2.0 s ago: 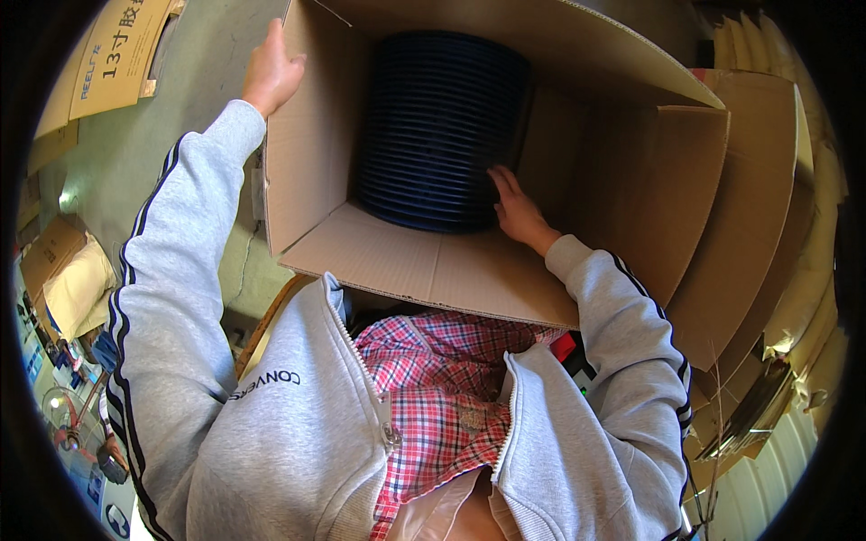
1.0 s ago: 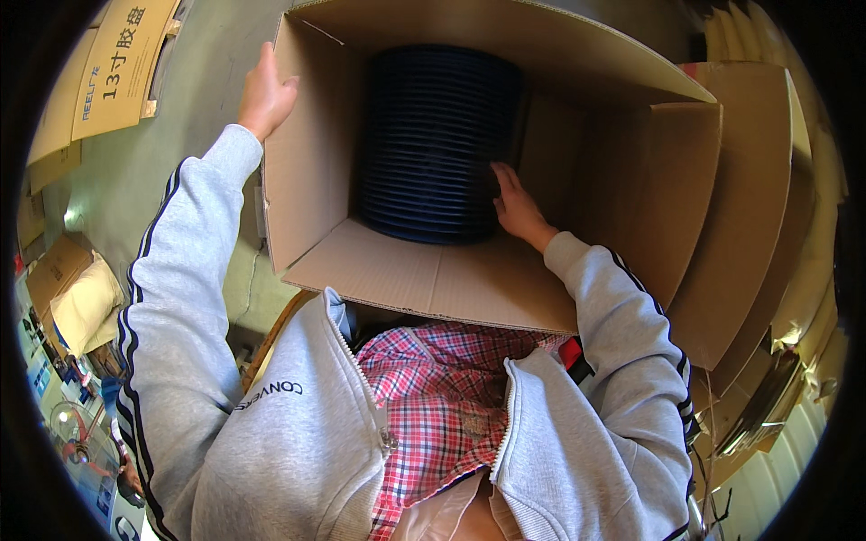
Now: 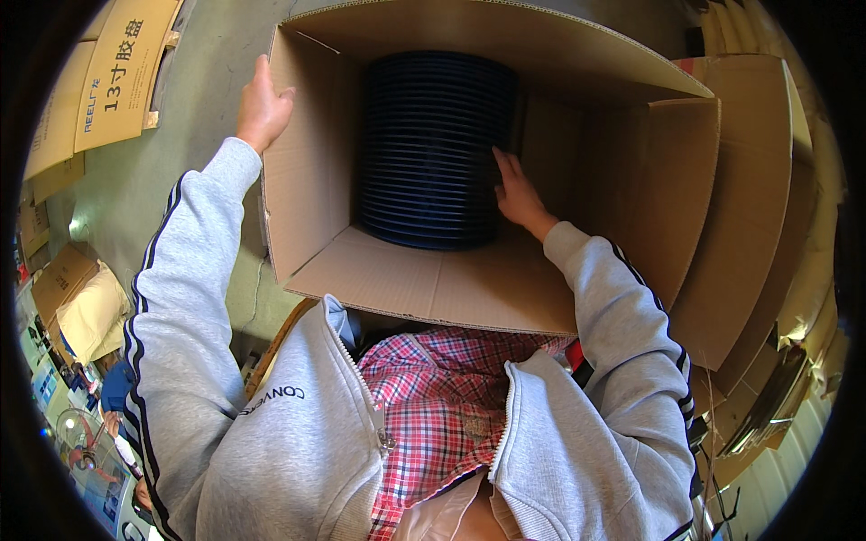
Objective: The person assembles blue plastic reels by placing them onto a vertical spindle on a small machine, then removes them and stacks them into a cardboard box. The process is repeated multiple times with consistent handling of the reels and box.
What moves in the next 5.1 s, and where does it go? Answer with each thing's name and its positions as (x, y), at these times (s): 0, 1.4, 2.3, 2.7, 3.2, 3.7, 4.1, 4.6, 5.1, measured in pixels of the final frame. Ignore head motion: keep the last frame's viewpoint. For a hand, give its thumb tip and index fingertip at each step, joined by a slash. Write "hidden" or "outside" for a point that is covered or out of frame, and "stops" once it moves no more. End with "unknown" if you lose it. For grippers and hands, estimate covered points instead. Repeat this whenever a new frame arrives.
right hand: (498, 188)/(494, 149) (500, 167)/(494, 134) (499, 154)/(496, 119) (500, 145)/(500, 108) (502, 140)/(499, 107) (503, 132)/(504, 97) (507, 128)/(504, 97) (507, 123)/(506, 86) (510, 119)/(507, 87)

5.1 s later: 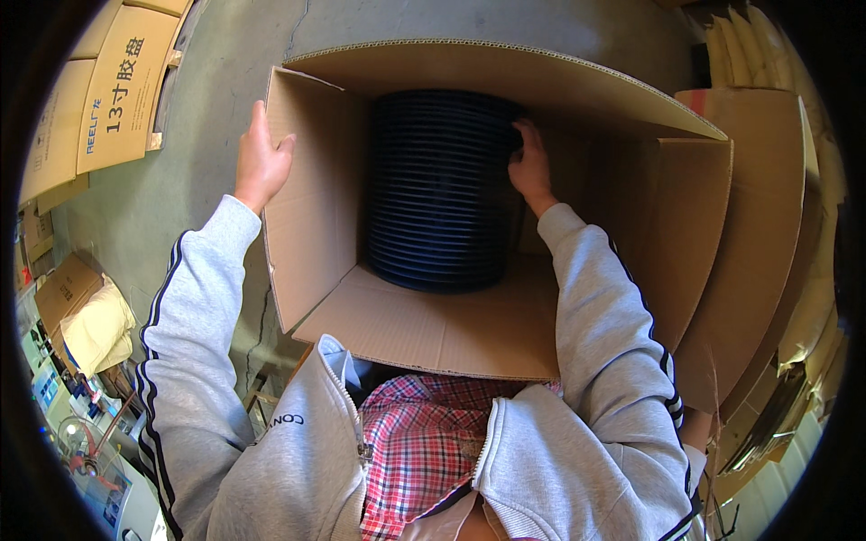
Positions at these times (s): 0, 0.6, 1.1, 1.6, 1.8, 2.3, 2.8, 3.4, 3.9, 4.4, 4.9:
open cardboard box: (494, 210) (493, 210) (487, 208) (474, 201) (473, 204) (491, 210) (490, 254) (517, 197) (508, 192) (513, 186) (512, 184)
stack of dark blue reels: (444, 191) (442, 191) (439, 193) (434, 193) (434, 192) (435, 204) (445, 224) (482, 186) (472, 189) (472, 187) (459, 176)
left hand: (287, 135)/(261, 100) (289, 135)/(261, 101) (292, 135)/(264, 101) (296, 136)/(270, 105) (294, 134)/(270, 101) (304, 128)/(279, 97) (281, 145)/(256, 119) (329, 73)/(311, 42) (309, 89)/(290, 60) (347, 98)/(353, 53) (499, 149)/(513, 119)
right hand: (516, 153)/(514, 120) (517, 146)/(512, 115) (517, 141)/(510, 119) (428, 165)/(437, 123) (435, 171)/(438, 129) (694, 221)/(718, 216) (672, 284)/(680, 284) (689, 246)/(702, 243) (683, 229)/(704, 217) (677, 230)/(694, 219) (686, 232)/(698, 225)

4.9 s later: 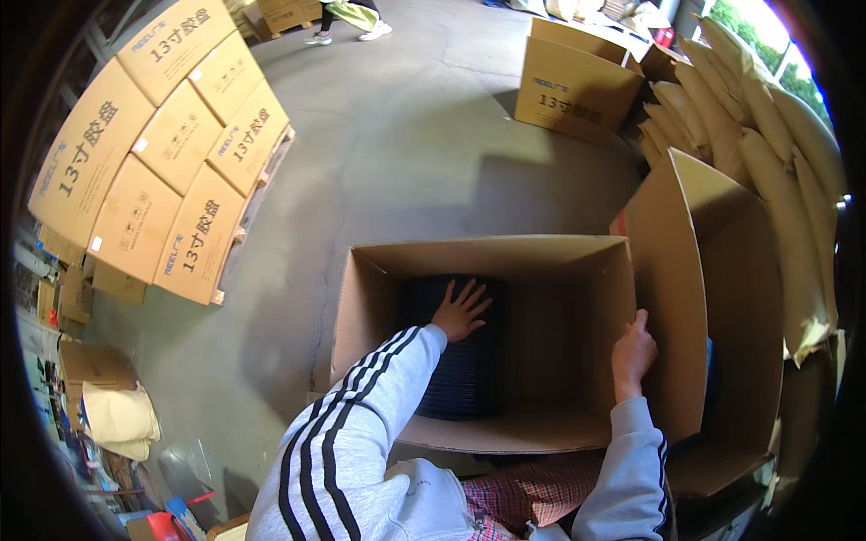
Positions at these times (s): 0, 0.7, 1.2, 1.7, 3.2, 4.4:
open cardboard box: (487, 342) (473, 344) (472, 350) (470, 352) stops
stack of dark blue reels: (457, 349) (439, 349) (448, 344) stops
left hand: (484, 324)/(491, 300) (359, 303)/(342, 274) (350, 304)/(338, 280) stops
right hand: (633, 328)/(639, 318) (615, 315)/(617, 290) (507, 417)/(492, 413) (510, 417)/(495, 413) (505, 416)/(484, 407) (515, 418)/(489, 392)

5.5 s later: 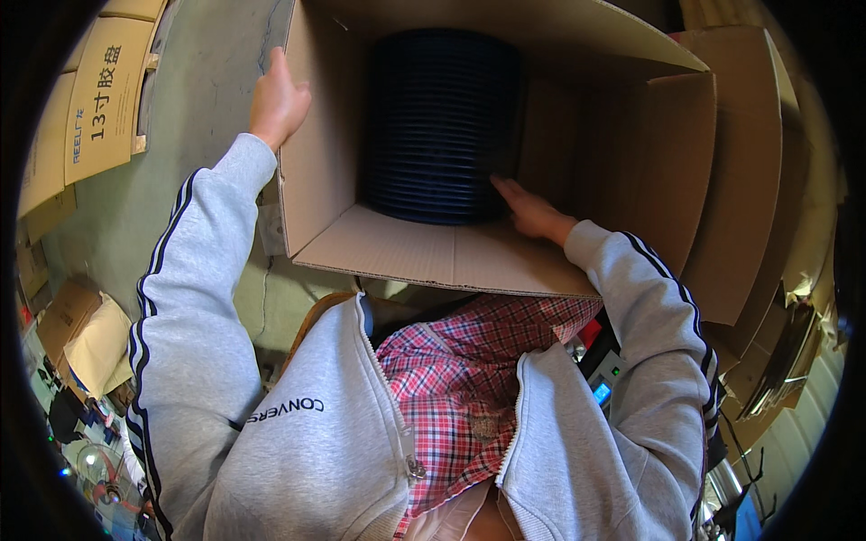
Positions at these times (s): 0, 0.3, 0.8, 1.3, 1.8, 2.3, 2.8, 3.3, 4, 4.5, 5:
right hand: (517, 216)/(491, 176) (521, 214)/(491, 178) (517, 206)/(494, 164) (516, 204)/(493, 166) (511, 192)/(495, 152) (511, 187)/(497, 147) (512, 181)/(498, 141) (508, 173)/(498, 130) (507, 163)/(500, 121) (508, 154)/(500, 115) (510, 145)/(505, 103)

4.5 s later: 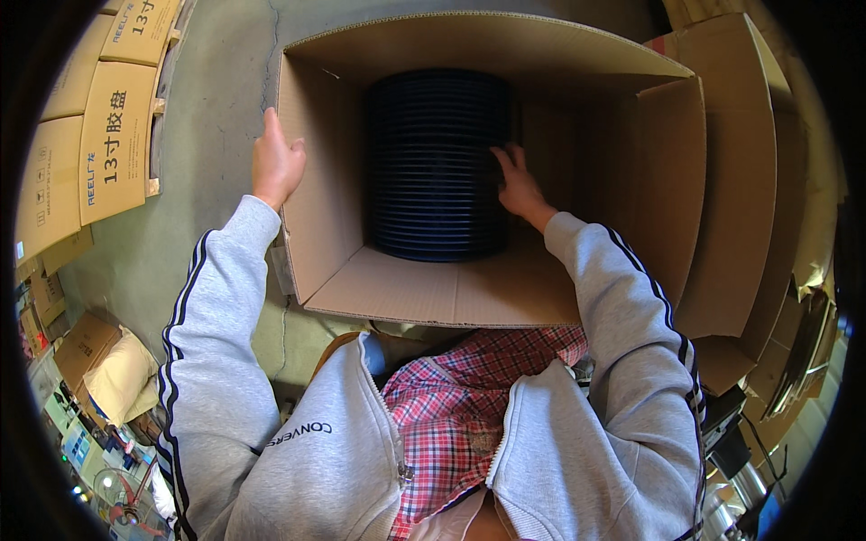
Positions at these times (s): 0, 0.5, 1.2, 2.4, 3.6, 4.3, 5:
open cardboard box: (489, 170) (488, 171) (488, 171) (488, 173) (487, 175) (481, 167) (667, 349)
stack of dark blue reels: (438, 165) (438, 164) (441, 166) (440, 165) (442, 166) (454, 170) (635, 337)
left hand: (297, 138)/(271, 109) (297, 139)/(272, 110) (297, 140)/(272, 110) (298, 140)/(272, 111) (299, 143)/(270, 116) (279, 149)/(256, 117) (734, 252)/(762, 242)
right hand: (505, 185)/(494, 148) (506, 177)/(497, 135) (504, 169)/(496, 131) (502, 149)/(497, 109) (502, 132)/(498, 99) (463, 142)/(458, 117) (564, 397)/(565, 384)

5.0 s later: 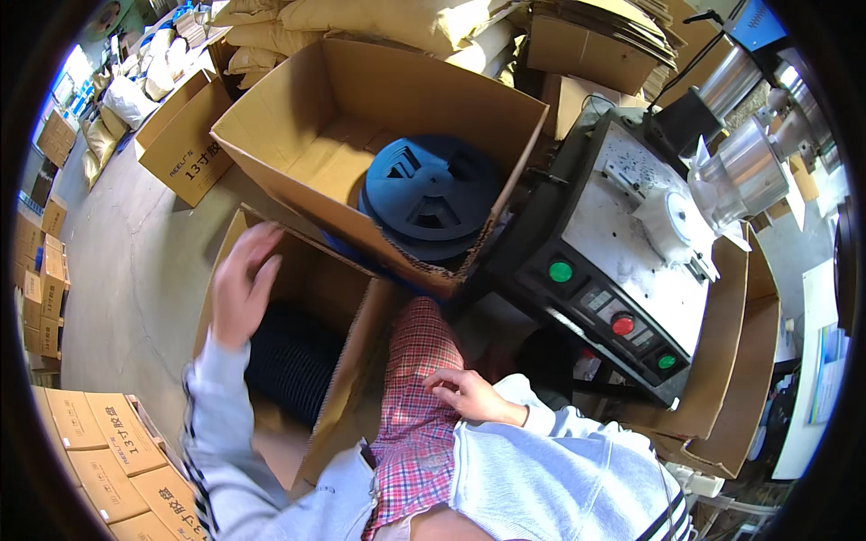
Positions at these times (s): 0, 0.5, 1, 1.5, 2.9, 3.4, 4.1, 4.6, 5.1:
blue plastic reel half: (430, 184) (377, 162) (355, 124) (340, 134) (615, 379) (626, 362) (616, 364) (644, 350) (674, 233)
blue plastic reel half: hidden (716, 386) (716, 386) (694, 377) (682, 409) (681, 391) (679, 392) (672, 387) (693, 257)
left hand: (273, 260)/(271, 226) (391, 190)/(413, 165) (365, 157)/(385, 132) (360, 95)/(352, 53) (669, 453)/(714, 323) (673, 440)/(706, 319) (674, 434)/(693, 321) (606, 391)/(669, 325) (669, 249)/(680, 216)
right hand: (436, 392)/(426, 386) (585, 394)/(583, 379) (707, 394)/(715, 382) (677, 391)/(689, 365) (654, 441)/(689, 317) (655, 420)/(683, 316) (649, 422)/(677, 316) (651, 387)/(649, 353) (702, 271)/(687, 247)

